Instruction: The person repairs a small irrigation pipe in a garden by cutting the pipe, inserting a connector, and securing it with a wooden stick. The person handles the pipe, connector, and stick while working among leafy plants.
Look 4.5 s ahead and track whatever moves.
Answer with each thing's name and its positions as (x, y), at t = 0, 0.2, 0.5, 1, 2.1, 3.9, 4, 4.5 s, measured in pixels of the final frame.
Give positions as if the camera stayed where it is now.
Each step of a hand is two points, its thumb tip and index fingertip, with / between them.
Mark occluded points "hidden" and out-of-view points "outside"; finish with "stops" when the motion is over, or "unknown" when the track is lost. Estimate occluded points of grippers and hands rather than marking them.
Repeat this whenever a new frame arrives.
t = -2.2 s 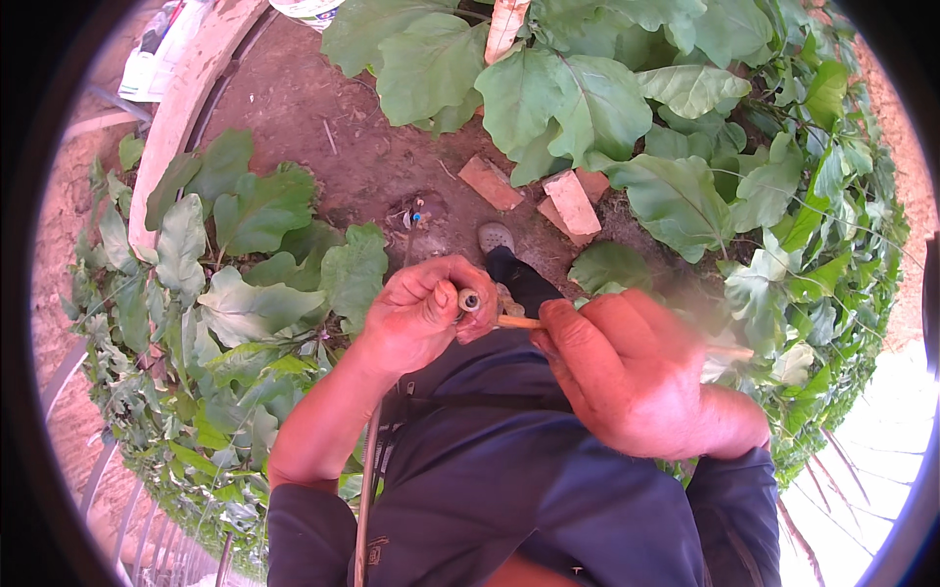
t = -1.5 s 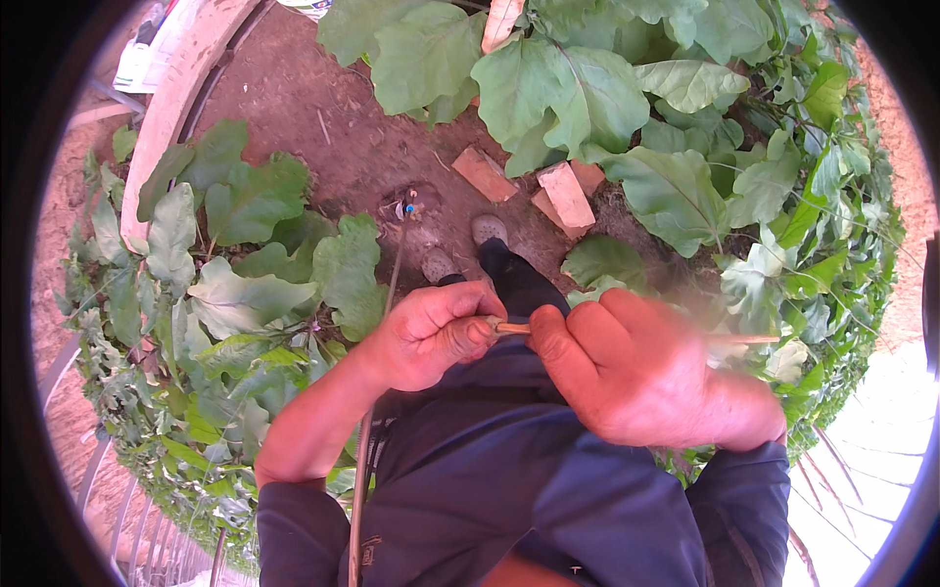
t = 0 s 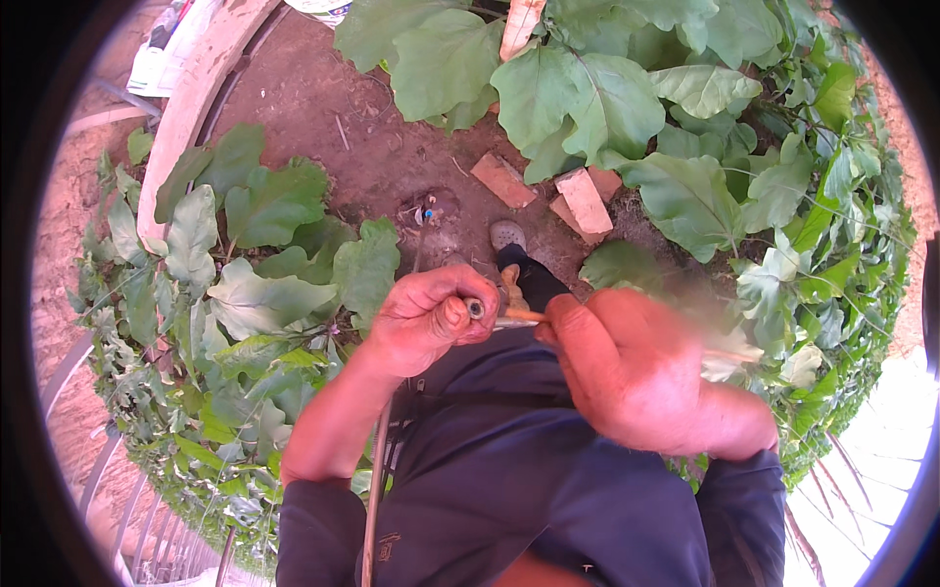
thin wooden stick: (529, 316) (523, 321) (511, 326) (516, 340) hidden hidden hidden hidden
hose with metal connector and valve: (474, 308) (472, 314) (478, 321) (496, 330) (494, 270) (691, 231) (702, 238) (739, 353)
spray wand with blue ribbed handle: (382, 433) (382, 433) (382, 433) (382, 433) (382, 433) (373, 38) (426, 33) (595, 232)
left hand: (446, 310)/(488, 307) (451, 317)/(490, 319) (459, 318)/(490, 329) (507, 353)/(510, 341) (489, 301)/(511, 237) (342, 6)/(424, 75) outside/(477, 78) (629, 255)/(595, 236)
right hand: (565, 332)/(570, 305) (551, 342)/(556, 314) (551, 346)/(552, 324) (549, 357)/(550, 326) (523, 314)/(522, 236) (694, 235)/(688, 209) (709, 245)/(708, 217) (729, 336)/(759, 330)

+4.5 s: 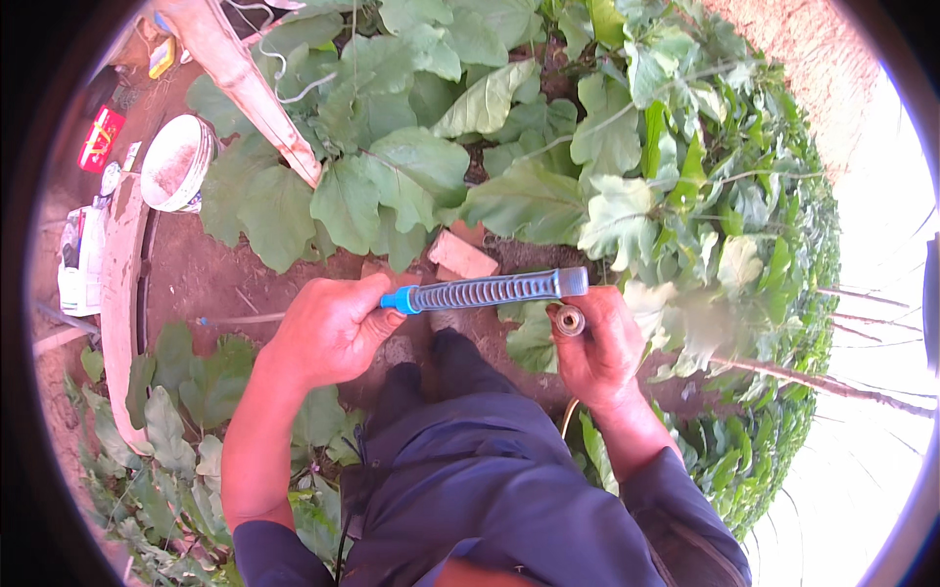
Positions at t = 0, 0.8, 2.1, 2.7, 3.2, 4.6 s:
hose with metal connector and valve: (568, 320) (610, 373) (620, 383) (621, 385) (615, 389) (612, 377)
spray wand with blue ribbed handle: (399, 301) (479, 362) (503, 380) (521, 380) (510, 381) (504, 369)
left hand: (403, 311)/(375, 311) (481, 370)/(465, 365) (509, 391)/(502, 379) (592, 400)/(582, 381) (595, 399)/(582, 389) (590, 389)/(582, 375)
right hand: (554, 311)/(568, 289) (624, 379)/(621, 348) (637, 392)/(634, 368) (634, 397)/(634, 372) (629, 404)/(629, 375) (625, 395)/(623, 371)

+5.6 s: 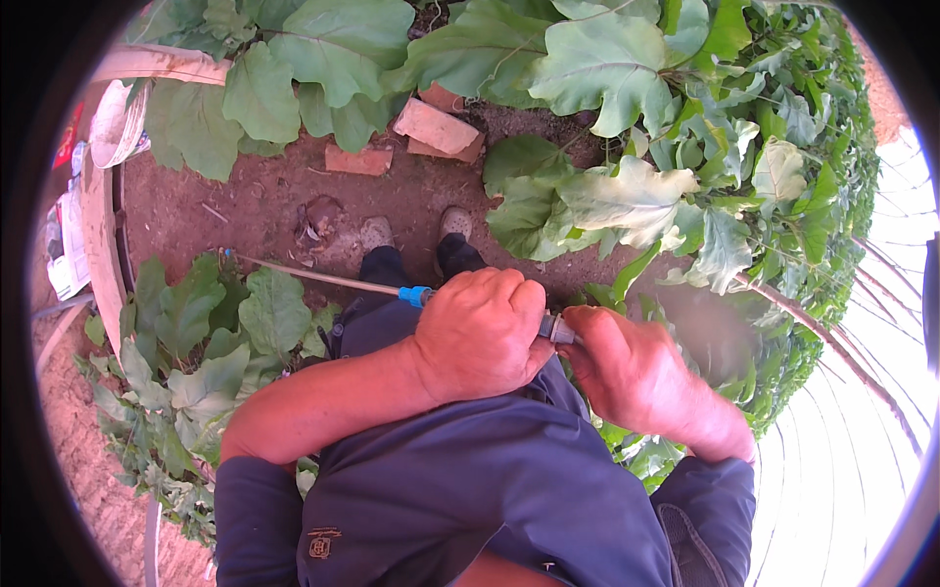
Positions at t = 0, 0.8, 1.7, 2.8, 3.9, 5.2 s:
hose with metal connector and valve: (564, 332) (570, 316) (573, 304) (541, 305) (535, 277) (536, 275)
spray wand with blue ribbed handle: (416, 296) (430, 293) (423, 283) (371, 296) (488, 272) (493, 289)
left hand: (537, 341)/(523, 313) (549, 327)/(531, 301) (540, 317)/(526, 294) (513, 328)/(506, 309) (498, 282)/(494, 273) (507, 296)/(507, 274)
right hand: (571, 356)/(570, 319) (574, 330)/(579, 301) (566, 329)/(580, 289) (531, 327)/(536, 290) (522, 300)/(531, 255) (527, 290)/(532, 272)

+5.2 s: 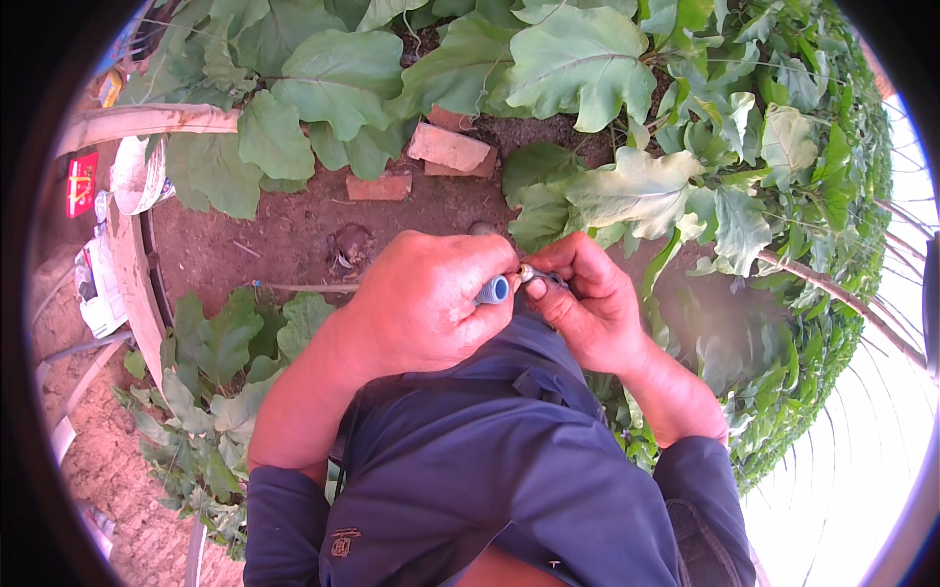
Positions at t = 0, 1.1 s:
hose with metal connector and valve: (533, 274) (555, 304)
left hand: (504, 297)/(500, 276) (509, 317)/(510, 296)
right hand: (526, 290)/(529, 272) (559, 317)/(554, 291)

